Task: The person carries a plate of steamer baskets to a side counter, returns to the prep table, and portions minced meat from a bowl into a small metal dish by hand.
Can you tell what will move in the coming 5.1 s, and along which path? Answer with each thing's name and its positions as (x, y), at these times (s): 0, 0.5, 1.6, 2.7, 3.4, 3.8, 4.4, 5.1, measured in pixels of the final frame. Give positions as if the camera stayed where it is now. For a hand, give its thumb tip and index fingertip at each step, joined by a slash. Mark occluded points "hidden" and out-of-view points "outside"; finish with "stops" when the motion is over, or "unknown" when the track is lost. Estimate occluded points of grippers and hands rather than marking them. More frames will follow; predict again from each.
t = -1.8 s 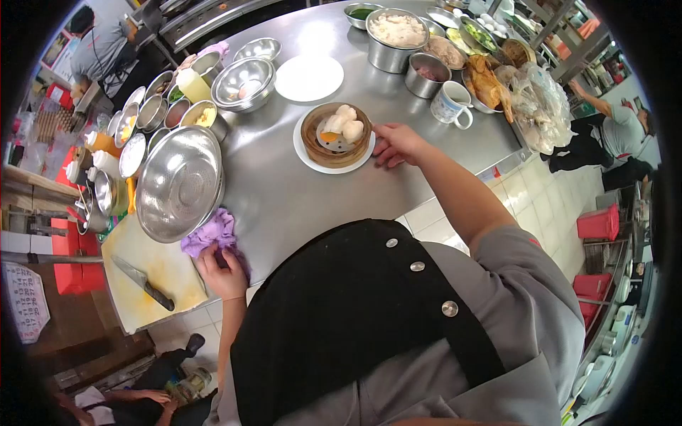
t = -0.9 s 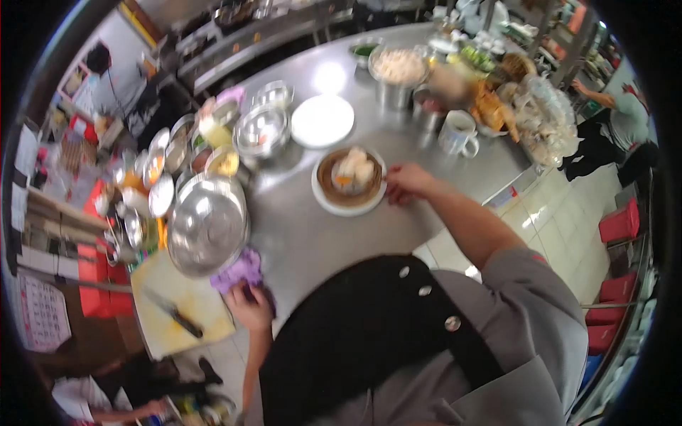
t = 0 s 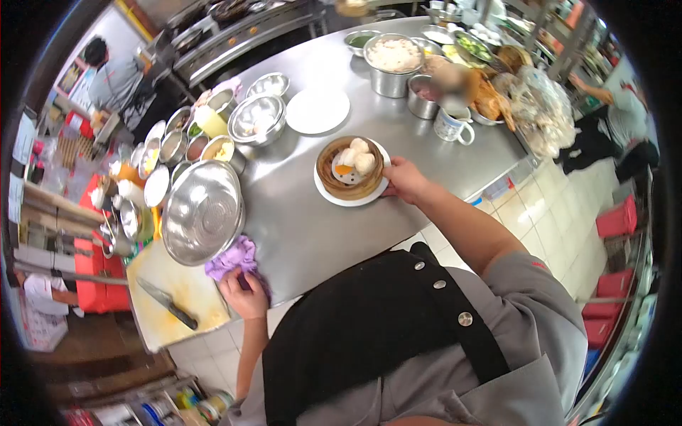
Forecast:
bamboo steamer of dumplings with carrot garnish: (351, 167) (387, 236) outside outside hidden hidden hidden hidden
round white plate: (352, 174) (380, 242) outside outside hidden hidden hidden hidden
left hand: (246, 275)/(238, 269) (249, 283)/(241, 275) (442, 335)/(447, 327) (396, 350)/(391, 340) (319, 361)/(313, 358) (324, 302)/(318, 298) (337, 238)/(333, 233) (360, 248)/(355, 242)
right hand: (379, 170)/(379, 163) (413, 251)/(416, 239) outside outside (493, 328)/(491, 322) (416, 226)/(408, 211) (412, 196)/(403, 178) (414, 196)/(403, 178)

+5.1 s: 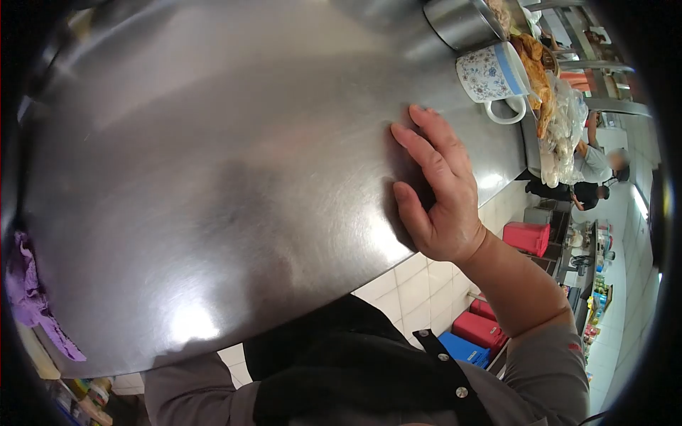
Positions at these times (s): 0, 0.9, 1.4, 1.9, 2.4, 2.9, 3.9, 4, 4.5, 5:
round white plate: hidden hidden hidden (245, 364) outside (124, 167) (140, 164) stops
bamboo steamer of four shumai: outside outside outside outside outside outside outside outside hidden (111, 144)
left hand: (239, 236)/(232, 222) (242, 234)/(234, 220) (215, 234)/(209, 221) (266, 395)/(263, 394) unknown
right hand: (403, 185)/(402, 133) (404, 184)/(407, 135) (408, 191)/(417, 138) (420, 199)/(429, 147) (428, 206)/(440, 156) (428, 196)/(436, 154) outside outside unknown

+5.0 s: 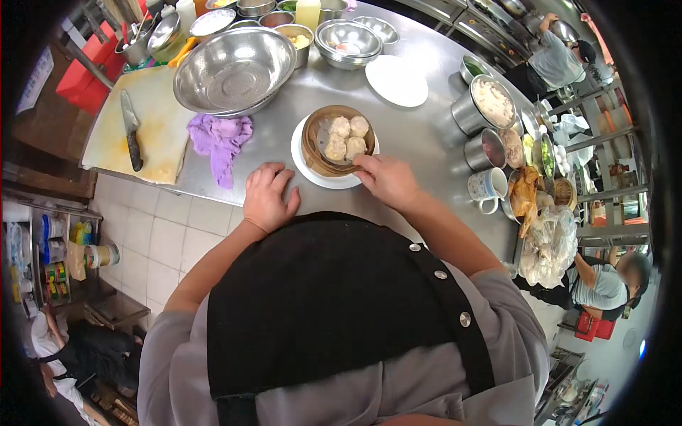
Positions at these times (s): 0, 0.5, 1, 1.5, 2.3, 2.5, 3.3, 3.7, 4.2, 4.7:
round white plate: (332, 152) (334, 152) (337, 149) (337, 151) (421, 142) (420, 141) (419, 141) (417, 141) (415, 140) (406, 139)
bamboo steamer of four shumai: (338, 140) (337, 142) (337, 142) (336, 143) (424, 136) (422, 135) (420, 135) (419, 134) (417, 134) (407, 137)
right hand: (360, 175)/(357, 161) (383, 152)/(386, 148) (410, 103)/(406, 105) (373, 142)/(374, 149) (445, 164)/(440, 168) (445, 163)/(440, 166) (444, 163)/(439, 165) (445, 163)/(440, 165) (444, 163)/(439, 166) (455, 121)/(451, 126)

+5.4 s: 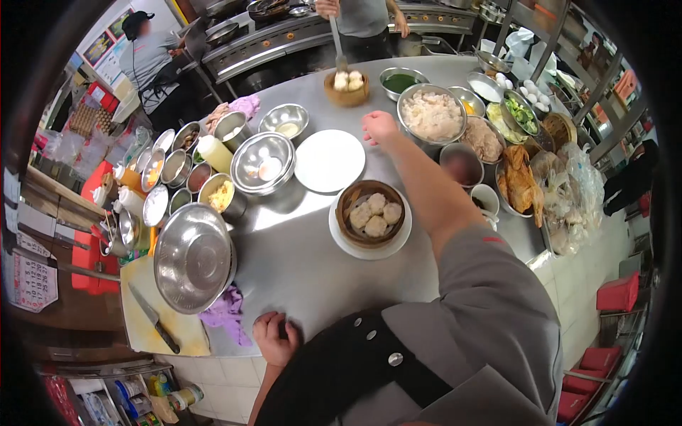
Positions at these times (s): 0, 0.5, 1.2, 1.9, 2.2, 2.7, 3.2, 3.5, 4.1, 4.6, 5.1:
round white plate: (370, 224) (370, 224) (370, 224) (370, 224) (370, 224) (370, 224) (370, 224) (370, 224) (377, 227) (379, 278) outside
bamboo steamer of four shumai: (370, 214) (370, 214) (370, 214) (370, 214) (370, 214) (370, 214) (370, 214) (370, 214) (374, 227) (379, 279) outside
bamboo steamer of four shumai: (346, 86) (346, 86) (347, 102) (328, 105) (338, 169) (366, 216) (376, 206) (370, 204) (370, 208) (374, 263) outside
left hand: (287, 324)/(281, 317) (287, 324)/(281, 315) (288, 325)/(282, 317) (286, 324)/(279, 316) (285, 325)/(278, 318) (284, 326)/(278, 321) (299, 294)/(291, 286) (335, 216)/(332, 217) (340, 219)/(339, 222) (341, 282)/(341, 271) outside
right hand: (365, 119)/(363, 121) (373, 100)/(375, 107) (362, 111)/(362, 118) (352, 98)/(358, 108) (379, 144)/(383, 148) (403, 200)/(404, 204) (407, 186)/(404, 186) (394, 172)/(379, 176) (390, 171)/(380, 180) (395, 224)/(382, 228) (326, 416)/(319, 407)

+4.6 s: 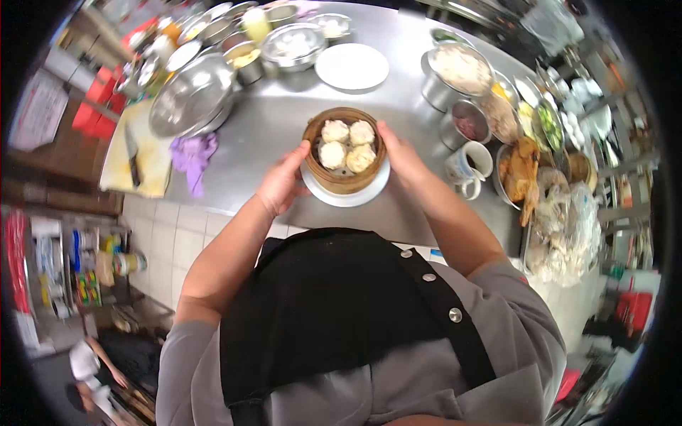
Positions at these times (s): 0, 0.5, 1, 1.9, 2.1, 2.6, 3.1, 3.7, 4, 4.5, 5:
round white plate: (345, 171) (236, 330) (201, 418) outside outside outside outside hidden hidden hidden hidden
bamboo steamer of four shumai: (345, 174) (237, 330) (201, 418) outside outside outside outside hidden hidden hidden hidden
bamboo steamer of four shumai: (345, 146) (219, 330) (184, 423) outside outside outside outside hidden hidden hidden hidden
left hand: (306, 141)/(313, 147) (195, 352)/(207, 327) outside/(191, 418) outside outside outside outside (181, 377)/(182, 373) (190, 350)/(187, 345) (180, 298)/(181, 296) (197, 359)/(197, 360)
right hand: (381, 122)/(370, 130) (226, 282)/(227, 278) (166, 391)/(178, 387) outside outside outside (211, 404)/(214, 406) (244, 355)/(251, 353) (253, 310)/(255, 309) (280, 216)/(286, 216) (331, 185)/(336, 185)

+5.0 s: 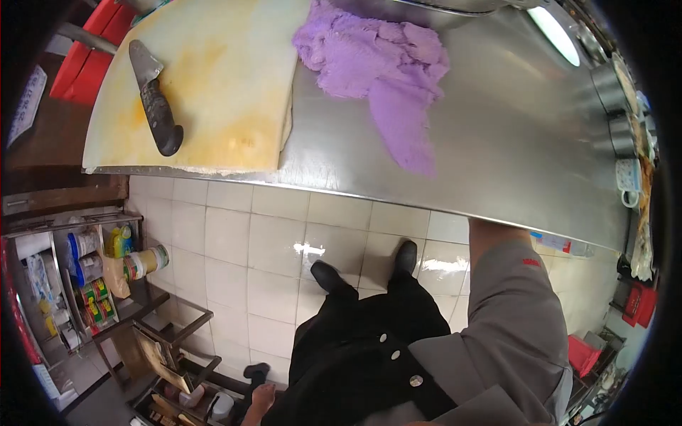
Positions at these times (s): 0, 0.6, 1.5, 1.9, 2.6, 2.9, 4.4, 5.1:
white serving plate: hidden hidden (482, 229) (615, 359) hidden hidden hidden hidden
left hand: (275, 388)/(274, 388) (267, 368)/(263, 369) (261, 329)/(255, 322) (298, 289)/(287, 283) (303, 266)/(295, 267) (296, 270)/(291, 272) outside unknown
right hand: (486, 155)/(487, 155) (497, 154)/(498, 151) (484, 253)/(488, 247) (613, 358)/(619, 354) unknown

